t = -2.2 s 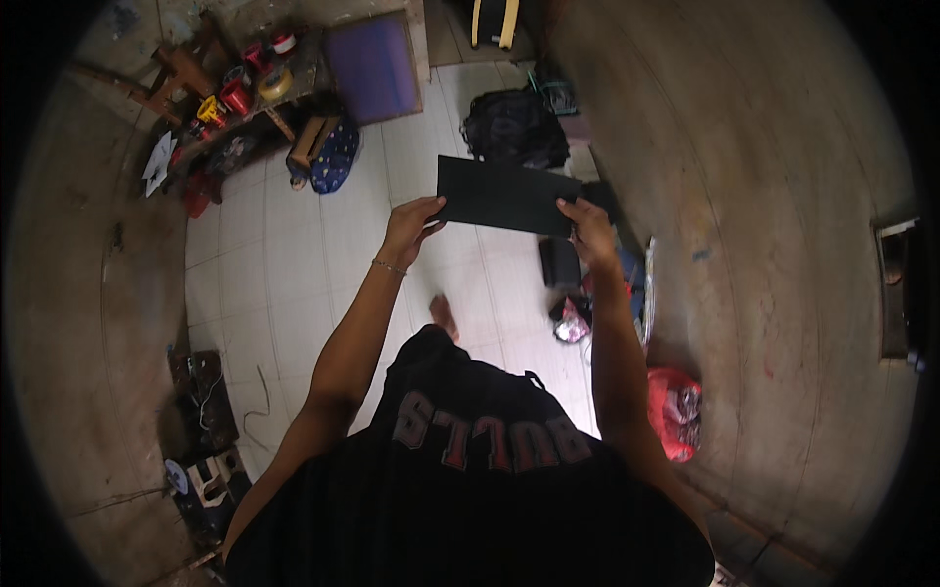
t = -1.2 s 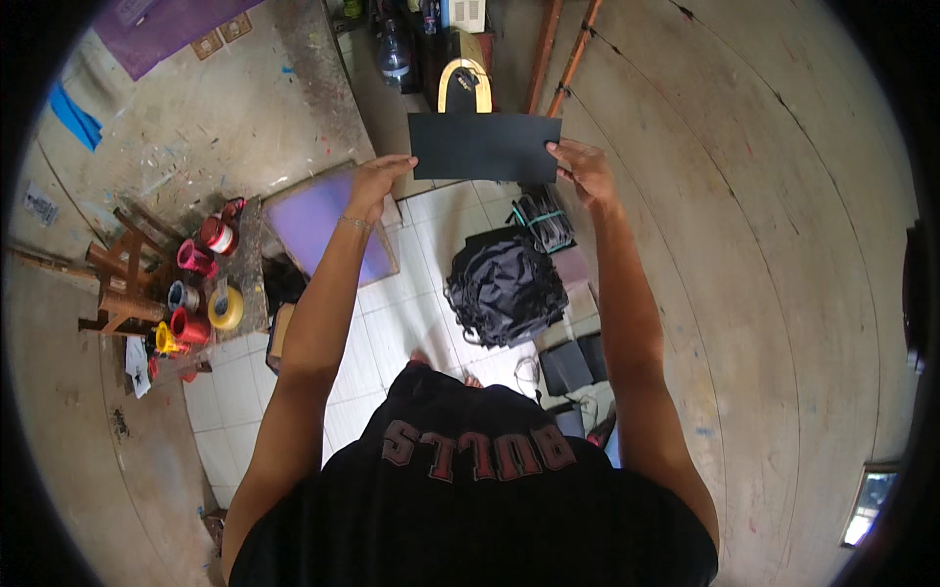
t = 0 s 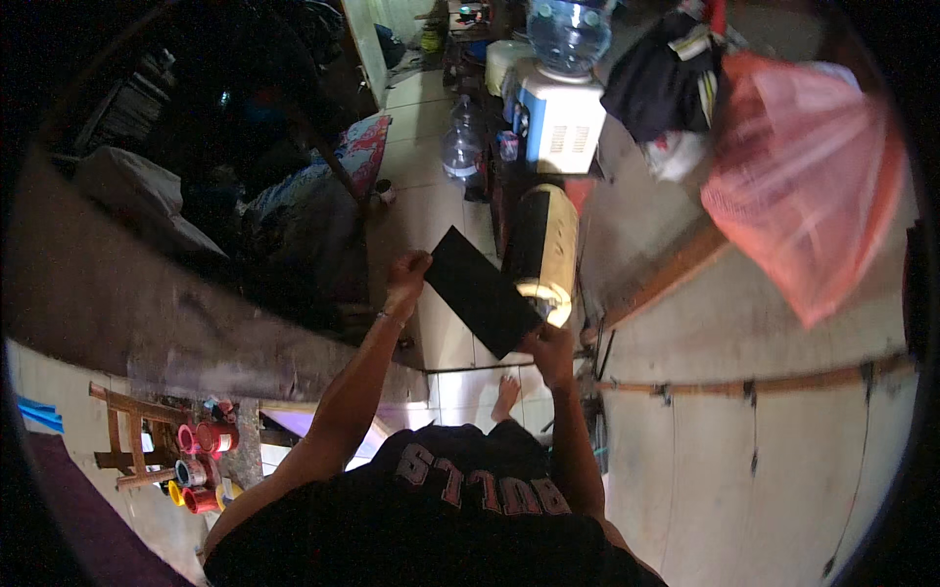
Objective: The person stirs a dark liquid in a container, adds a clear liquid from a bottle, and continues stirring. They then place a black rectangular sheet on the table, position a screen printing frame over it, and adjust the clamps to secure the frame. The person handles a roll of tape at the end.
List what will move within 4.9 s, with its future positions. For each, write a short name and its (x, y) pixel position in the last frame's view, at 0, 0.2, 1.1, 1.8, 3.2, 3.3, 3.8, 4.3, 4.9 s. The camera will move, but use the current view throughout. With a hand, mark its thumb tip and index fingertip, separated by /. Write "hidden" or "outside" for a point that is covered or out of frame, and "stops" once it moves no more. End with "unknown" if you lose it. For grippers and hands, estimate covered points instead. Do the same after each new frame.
black rectangular sheet: (482, 291) (481, 250) (615, 396) outside hidden hidden hidden hidden hidden
left hand: (433, 258)/(433, 261) (430, 222)/(429, 226) (613, 338)/(619, 337) (539, 572)/(543, 571) outside outside unknown
right hand: (528, 336)/(527, 334) (528, 282)/(525, 286) (604, 452)/(600, 451) outside/(381, 581) unknown

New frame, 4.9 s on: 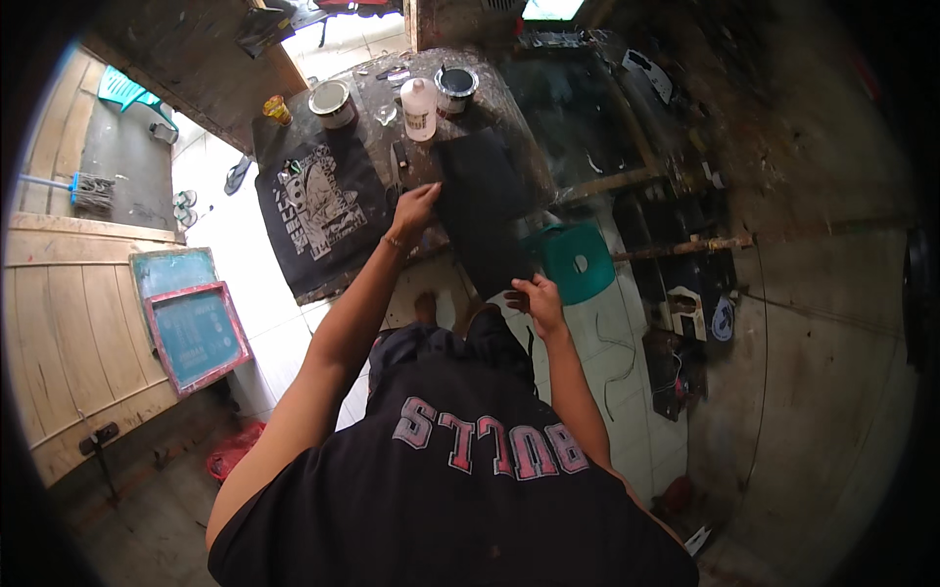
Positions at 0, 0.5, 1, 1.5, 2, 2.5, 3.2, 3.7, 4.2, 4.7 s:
black rectangular sheet: (485, 235) (482, 181) (483, 179) (480, 181) (475, 186) (478, 179) (416, 183) (419, 199) (421, 205) (412, 200)
left hand: (437, 185)/(446, 188) (408, 205)/(412, 213) (441, 237)/(440, 244) (484, 198)/(455, 209) (479, 212)/(453, 213) (484, 202)/(459, 209) (416, 206)/(401, 208) (421, 221)/(407, 223) (418, 226)/(393, 227) (452, 252)/(430, 224)
right hand: (514, 282)/(512, 280) (506, 221)/(506, 224) (510, 224)/(518, 233) (491, 191)/(509, 187) (478, 197)/(503, 192) (487, 179)/(490, 179) (424, 181)/(428, 186) (426, 197)/(435, 200) (521, 197)/(529, 197) (478, 195)/(503, 186)

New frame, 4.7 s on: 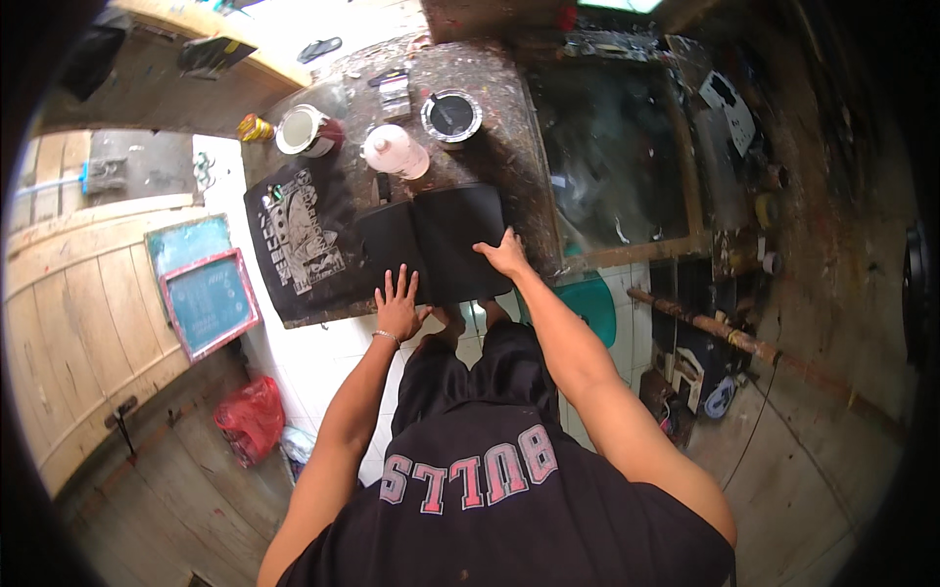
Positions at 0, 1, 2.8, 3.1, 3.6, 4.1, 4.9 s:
red screen printing frame with blue mesh: (210, 304) (210, 304) (274, 415) (357, 493) (487, 515) (518, 515) (624, 536)
left hand: (433, 308)/(416, 271) (374, 406)/(385, 410) (349, 386)/(355, 377) (384, 414)/(387, 402) (433, 385)/(431, 375) (435, 368)/(430, 364) (534, 388)/(531, 371)
right hand: (474, 245)/(511, 228) (462, 312)/(469, 309) (255, 407)/(249, 410) (333, 487)/(330, 494) (456, 540)/(464, 542) (522, 535)/(522, 540) outside

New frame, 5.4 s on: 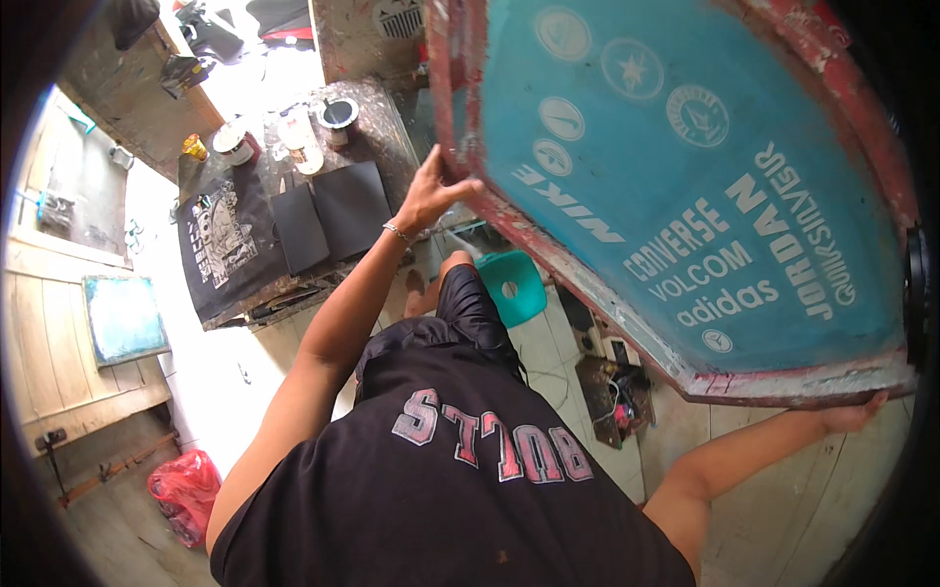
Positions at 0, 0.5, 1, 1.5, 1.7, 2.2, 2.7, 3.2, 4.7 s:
red screen printing frame with blue mesh: (683, 198) (583, 166) (535, 168) (455, 158) (459, 152) (456, 142) (456, 138) (463, 140) (457, 162)
left hand: (477, 185)/(459, 150) (409, 172)/(399, 190) (417, 194)/(403, 219) (388, 216)/(382, 239) (391, 205)/(378, 227) (386, 197)/(369, 203) (391, 193)/(374, 192) (384, 183)/(367, 183) (384, 187)/(366, 192)
right hand: (882, 392)/(882, 369) (777, 193)/(762, 190) (626, 132)/(629, 129) (513, 110)/(516, 106) (515, 109)/(518, 105) (512, 103)/(519, 93) (527, 153)/(531, 130) (520, 145)/(523, 124) (509, 170)/(509, 161)

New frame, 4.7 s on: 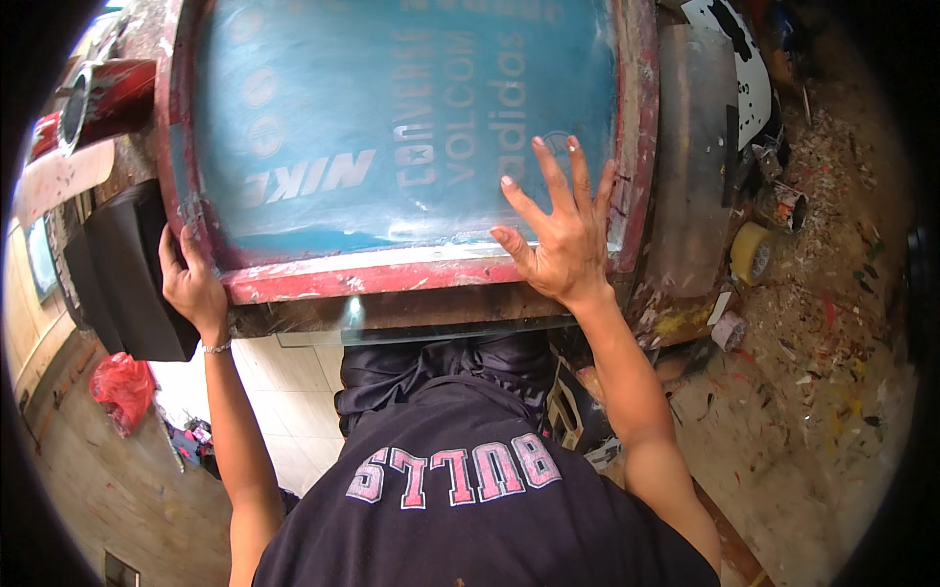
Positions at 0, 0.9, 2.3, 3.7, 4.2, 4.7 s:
red screen printing frame with blue mesh: (408, 117) (408, 93) (404, 64) (402, 80) (394, 74) (379, 75)
small metal clamp: (764, 161) (764, 161) (764, 161) (753, 151) (764, 39) outside
left hand: (185, 226)/(170, 221) (190, 228)/(177, 221) (185, 163)/(174, 165) (214, 225)/(170, 208) (203, 223)/(176, 199) (205, 225)/(178, 205)
right hand: (487, 233)/(512, 183) (501, 220)/(527, 177) (560, 138)/(608, 122) (759, 137)/(772, 144) (762, 21)/(759, 22) outside

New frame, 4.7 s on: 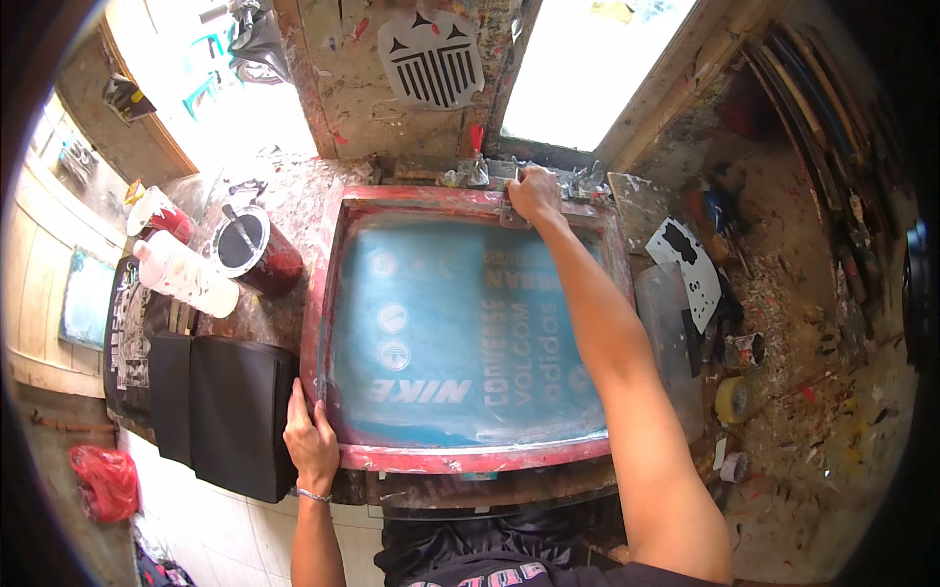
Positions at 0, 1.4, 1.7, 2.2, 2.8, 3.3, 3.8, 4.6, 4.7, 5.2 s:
small metal clamp: (514, 207) (526, 202) (531, 192) (511, 208) (501, 203) (508, 203) stops
right hand: (510, 179)/(525, 184) (511, 167)/(516, 168) (523, 161)/(527, 166) (514, 163)/(515, 169) (490, 189)/(519, 168) (497, 175)/(515, 166) (507, 172)/(517, 177) (511, 163)/(513, 158) (514, 163)/(515, 157) (512, 163)/(507, 164)

